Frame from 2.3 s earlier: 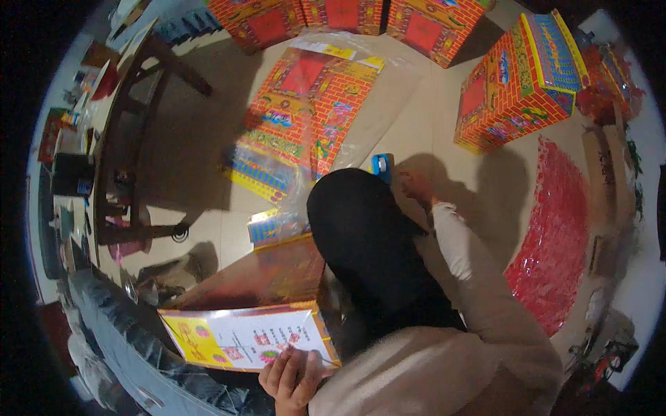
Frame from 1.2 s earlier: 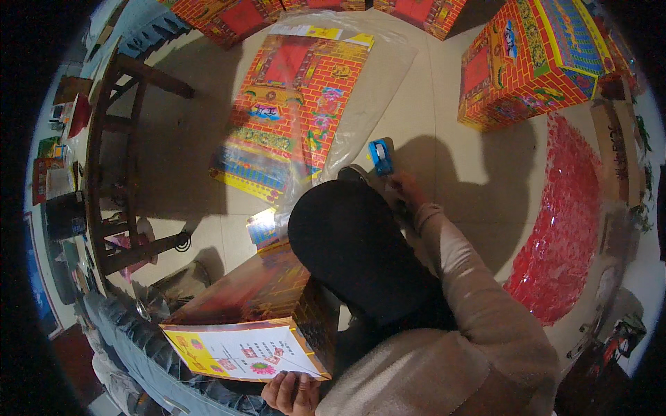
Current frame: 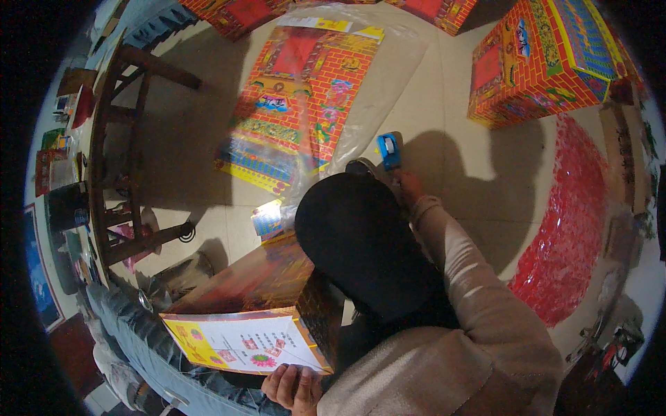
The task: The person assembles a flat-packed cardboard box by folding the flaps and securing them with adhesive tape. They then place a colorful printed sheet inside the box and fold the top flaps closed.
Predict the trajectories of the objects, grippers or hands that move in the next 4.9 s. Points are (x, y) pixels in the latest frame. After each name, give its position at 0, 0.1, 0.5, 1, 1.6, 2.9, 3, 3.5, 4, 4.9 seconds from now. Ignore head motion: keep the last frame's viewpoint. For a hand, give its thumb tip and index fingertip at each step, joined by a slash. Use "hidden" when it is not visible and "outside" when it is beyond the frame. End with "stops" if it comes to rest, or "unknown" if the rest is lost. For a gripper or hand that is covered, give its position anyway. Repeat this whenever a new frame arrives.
colorful printed cardboard box with a white and yellow base: (253, 314) (253, 312) (253, 323) (246, 317) (235, 318) (214, 343) (214, 342) (221, 336) (219, 340) (229, 331)
left hand: (313, 375)/(300, 371) (315, 373)/(303, 370) (329, 358)/(320, 362) (330, 343)/(318, 345) (331, 342)/(317, 347) (314, 360)/(300, 361) (310, 357)/(300, 359) (302, 359)/(294, 359) (307, 357)/(292, 357) (307, 349)/(280, 357)
right hand: (392, 171)/(391, 176) (394, 174)/(397, 174) (414, 151)/(412, 152) (342, 315)/(326, 315) (323, 343)/(309, 337) (291, 396)/(259, 399) (283, 391)/(249, 390) (324, 379)/(268, 357) (296, 369)/(278, 371) (319, 357)/(318, 349)

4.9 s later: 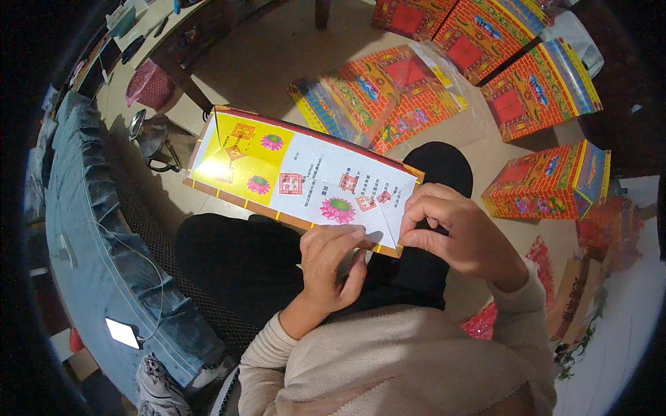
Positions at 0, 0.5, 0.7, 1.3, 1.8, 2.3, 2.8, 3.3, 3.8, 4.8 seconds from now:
left hand: (353, 251)/(357, 229) (356, 257)/(364, 240) (360, 261)/(372, 244) (386, 267)/(390, 252) (382, 258)/(387, 250) (376, 255)/(382, 247) (381, 259)/(386, 247) (329, 235)/(322, 204) (281, 205)/(272, 179) (249, 203)/(244, 176)
right hand: (406, 241)/(412, 231) (398, 228)/(404, 217) (396, 228)/(402, 215) (395, 225)/(395, 217) (398, 229)/(389, 217) (388, 222)/(384, 202) (425, 144)/(430, 112) (442, 172)/(440, 171) (437, 192)/(433, 192) (413, 200)/(409, 201)

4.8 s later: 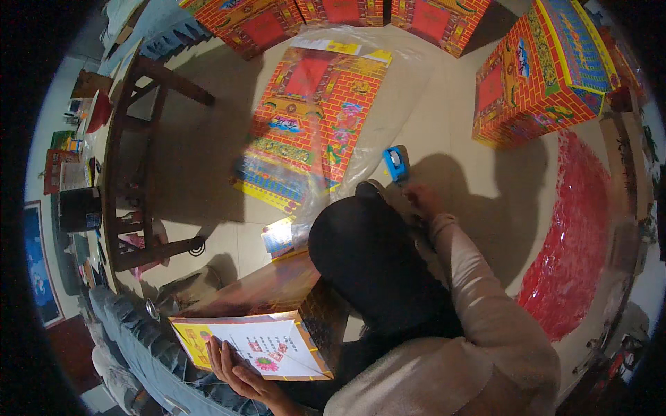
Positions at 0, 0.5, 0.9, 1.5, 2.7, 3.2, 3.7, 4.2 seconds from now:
colorful printed cardboard box with a white and yellow base: (260, 322) (261, 319) (260, 323) (255, 329) (227, 354) (225, 372) (205, 402) (205, 402)
left hand: (233, 366)/(223, 341) (230, 364)/(221, 340) (232, 368)/(221, 344) (236, 367)/(211, 347) (261, 363)/(243, 360) (254, 376)/(239, 379) (220, 411)/(212, 408) (206, 408)/(210, 401)
right hand: (410, 189)/(408, 192) (407, 185)/(407, 189) (402, 183)/(401, 188) (383, 168)/(386, 172) (260, 365)/(269, 354) (274, 360)/(248, 329) (264, 349)/(220, 340) (256, 370)/(233, 403)

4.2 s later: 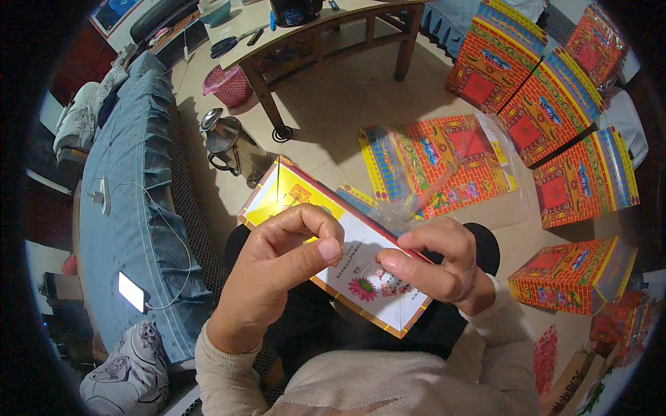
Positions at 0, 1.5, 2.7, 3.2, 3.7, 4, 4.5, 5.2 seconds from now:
colorful printed cardboard box with a white and yellow base: (333, 244) (327, 239) (328, 238) (325, 240) (347, 247) (321, 251) (301, 247) (298, 246)
left hand: (336, 247)/(333, 244) (359, 270)/(348, 261) (356, 273)/(355, 259) (333, 251)/(317, 221) (283, 223)/(251, 191) (256, 217)/(228, 192) (242, 208)/(212, 187) (243, 205)/(219, 182)
right hand: (390, 262)/(380, 269) (410, 298)/(397, 286) (413, 293)/(404, 287) (416, 297)/(404, 289) (490, 223)/(488, 215) (465, 251)/(467, 249) (454, 249)/(451, 250) (456, 259)/(451, 262)

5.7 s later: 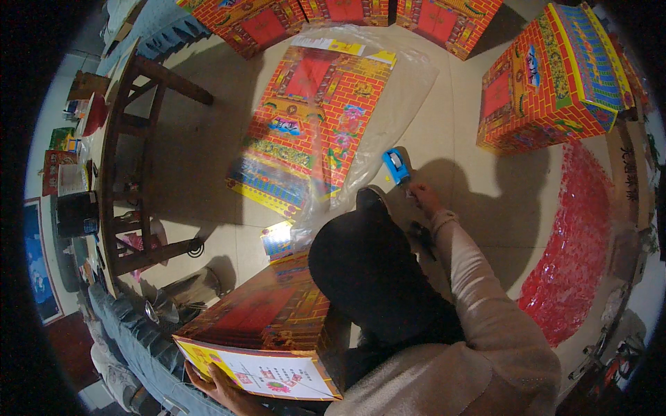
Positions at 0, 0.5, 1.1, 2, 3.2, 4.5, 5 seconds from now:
colorful printed cardboard box with a white and yellow base: (265, 336) (267, 335) (268, 333) (263, 349) (242, 370) stops
left hand: (206, 366)/(187, 361) (207, 366)/(187, 360) (211, 365)/(189, 360) (218, 356)/(194, 357) (223, 349)/(195, 354) stops
right hand: (407, 184)/(408, 189) (406, 184)/(406, 187) (407, 189)/(409, 192) (206, 266)/(208, 257) (188, 351)/(184, 347) (200, 346)/(193, 347) (197, 348)/(186, 349)

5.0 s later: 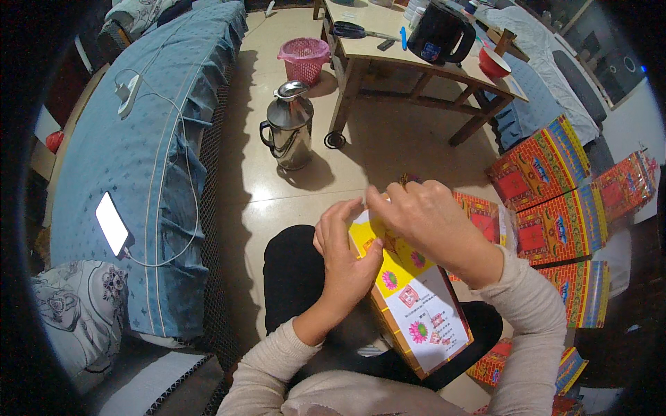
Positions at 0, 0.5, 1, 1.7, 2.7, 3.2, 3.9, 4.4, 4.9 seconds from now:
colorful printed cardboard box with a white and yellow base: (406, 287) (406, 285) (405, 283) (370, 287) (375, 271) (309, 252) (297, 251) (354, 280) (400, 280)
left hand: (371, 243)/(357, 203) (368, 243)/(353, 203) (354, 228)/(343, 200) (320, 208)/(334, 191) (332, 247)/(341, 207) (262, 183)/(274, 170) (252, 173)/(272, 170) (315, 197)/(334, 186) (329, 200)/(350, 189)
right hand: (389, 217)/(385, 199) (394, 193)/(393, 168) (394, 199)/(391, 188) (482, 268)/(478, 266) (431, 322)/(426, 321) (424, 323)/(420, 323) (411, 318)/(410, 316) (443, 314)/(443, 313) (471, 247)/(467, 248)

